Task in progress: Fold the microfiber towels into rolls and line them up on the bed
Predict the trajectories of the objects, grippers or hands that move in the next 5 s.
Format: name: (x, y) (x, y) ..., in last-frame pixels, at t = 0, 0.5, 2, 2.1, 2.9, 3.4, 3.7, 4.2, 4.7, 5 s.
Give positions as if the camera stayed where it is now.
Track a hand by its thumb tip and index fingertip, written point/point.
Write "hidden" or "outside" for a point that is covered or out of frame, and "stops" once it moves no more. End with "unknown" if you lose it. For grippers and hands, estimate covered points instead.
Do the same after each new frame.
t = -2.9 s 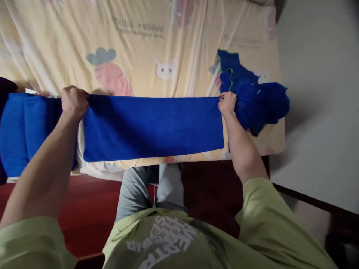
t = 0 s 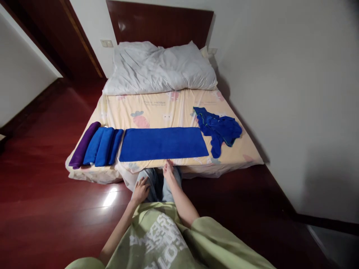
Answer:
blue microfiber towel: (164, 143) (164, 143) (167, 145) (166, 143) (168, 121) (160, 123) (158, 144) (157, 163) (156, 121) (157, 146)
left hand: (148, 186)/(151, 184) (159, 132)/(160, 133) (166, 123)/(164, 124) (166, 122)/(164, 123) (140, 92)/(140, 95) (116, 93)/(117, 93) (115, 134)/(116, 131) (121, 138)/(121, 139) (119, 127)/(119, 125) (139, 165)/(137, 165)

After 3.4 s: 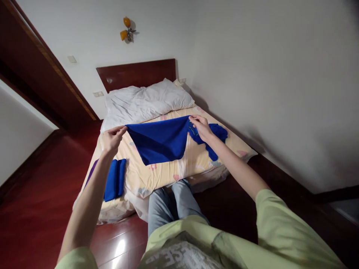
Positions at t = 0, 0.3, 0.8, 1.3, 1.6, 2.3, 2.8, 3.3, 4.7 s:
blue microfiber towel: (160, 141) (163, 157) (166, 175) (156, 142) (161, 164) (162, 163) (161, 163) (162, 166) (161, 163)
left hand: (127, 127)/(126, 128) (130, 156)/(129, 155) (133, 160)/(132, 161) (129, 153)/(128, 152) (149, 187)/(147, 188) (150, 185)/(149, 189) (146, 166)/(145, 171) (143, 152)/(142, 155) (148, 187)/(146, 185)
right hand: (188, 116)/(189, 118) (195, 141)/(196, 142) (186, 141)/(193, 142) (181, 134)/(182, 134) (179, 171)/(182, 172) (181, 170)/(183, 173) (173, 156)/(177, 159) (168, 145)/(169, 147) (180, 168)/(179, 167)

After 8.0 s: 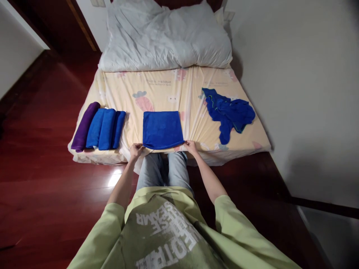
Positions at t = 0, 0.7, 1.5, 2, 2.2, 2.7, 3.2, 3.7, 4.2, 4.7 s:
left hand: (144, 146)/(144, 145) (143, 142)/(142, 144) (142, 142)/(142, 142) (142, 141)/(142, 143) (143, 141)/(141, 143) (150, 145)/(154, 139) (149, 143)/(154, 137) (146, 150)/(152, 143) (143, 153)/(150, 146) (140, 148)/(144, 144)
right hand: (183, 144)/(182, 144) (182, 138)/(183, 141) (183, 138)/(184, 140) (183, 138)/(184, 142) (183, 138)/(184, 141) (180, 145)/(174, 139) (179, 142)/(174, 135) (179, 148)/(175, 141) (181, 151)/(175, 145) (183, 149)/(177, 143)

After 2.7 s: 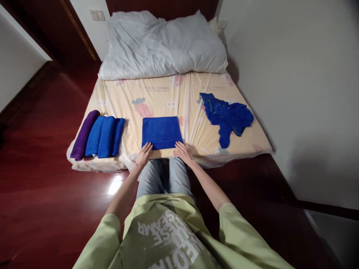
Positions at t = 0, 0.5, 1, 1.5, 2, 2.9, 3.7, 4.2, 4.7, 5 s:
blue microfiber towel: (162, 133) (162, 133) (161, 138) (162, 142) (162, 141) (162, 137) stops
left hand: (150, 151)/(153, 145) (149, 149)/(153, 143) (146, 157)/(152, 149) (143, 159)/(150, 152) (140, 155)/(144, 151) (143, 148)/(142, 151) (142, 146)/(143, 150) (143, 147)/(140, 143) (145, 150)/(150, 142) (145, 149)/(150, 141)
right hand: (180, 150)/(174, 145) (178, 147)/(174, 140) (179, 153)/(175, 147) (181, 156)/(175, 150) (184, 154)/(177, 149) (181, 145)/(184, 149) (182, 144)/(183, 148) (182, 145)/(184, 143) (180, 149)/(175, 142) (180, 147)/(175, 141)

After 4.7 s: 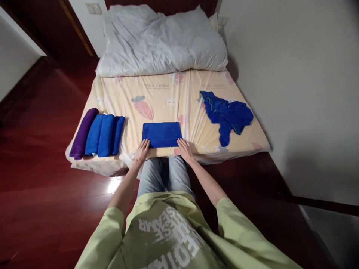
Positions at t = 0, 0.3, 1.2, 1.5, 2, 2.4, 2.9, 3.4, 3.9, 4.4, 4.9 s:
left hand: (146, 149)/(150, 141) (145, 148)/(150, 140) (141, 154)/(144, 148) (143, 148)/(143, 147) (142, 145)/(142, 145) (142, 144)/(143, 145) (142, 146)/(143, 147) (143, 146)/(143, 147) (143, 147)/(142, 145) (144, 149)/(147, 143) (145, 149)/(148, 143)
right hand: (180, 147)/(175, 140) (181, 146)/(175, 139) (184, 149)/(180, 144) (181, 143)/(183, 146) (182, 140)/(184, 145) (182, 141)/(184, 146) (182, 142)/(184, 146) (182, 143)/(184, 146) (181, 143)/(184, 144) (181, 146)/(177, 140) (182, 148)/(178, 140)

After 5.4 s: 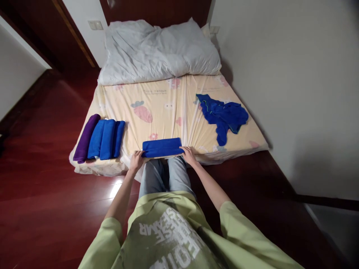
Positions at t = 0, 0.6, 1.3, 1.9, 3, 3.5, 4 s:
blue microfiber towel: (163, 148) (162, 143) (162, 142) (163, 143) (100, 141) (97, 139) (97, 136)
left hand: (142, 157)/(146, 152) (143, 148)/(142, 145) (144, 143)/(143, 144) (147, 150)/(148, 143) (99, 164)/(101, 160) (96, 159)/(97, 153) (147, 183)/(150, 180)
right hand: (184, 153)/(178, 147) (180, 143)/(181, 143) (180, 140)/(182, 141) (178, 146)/(175, 141) (107, 119)/(104, 122) (114, 127)/(103, 123) (170, 178)/(163, 178)

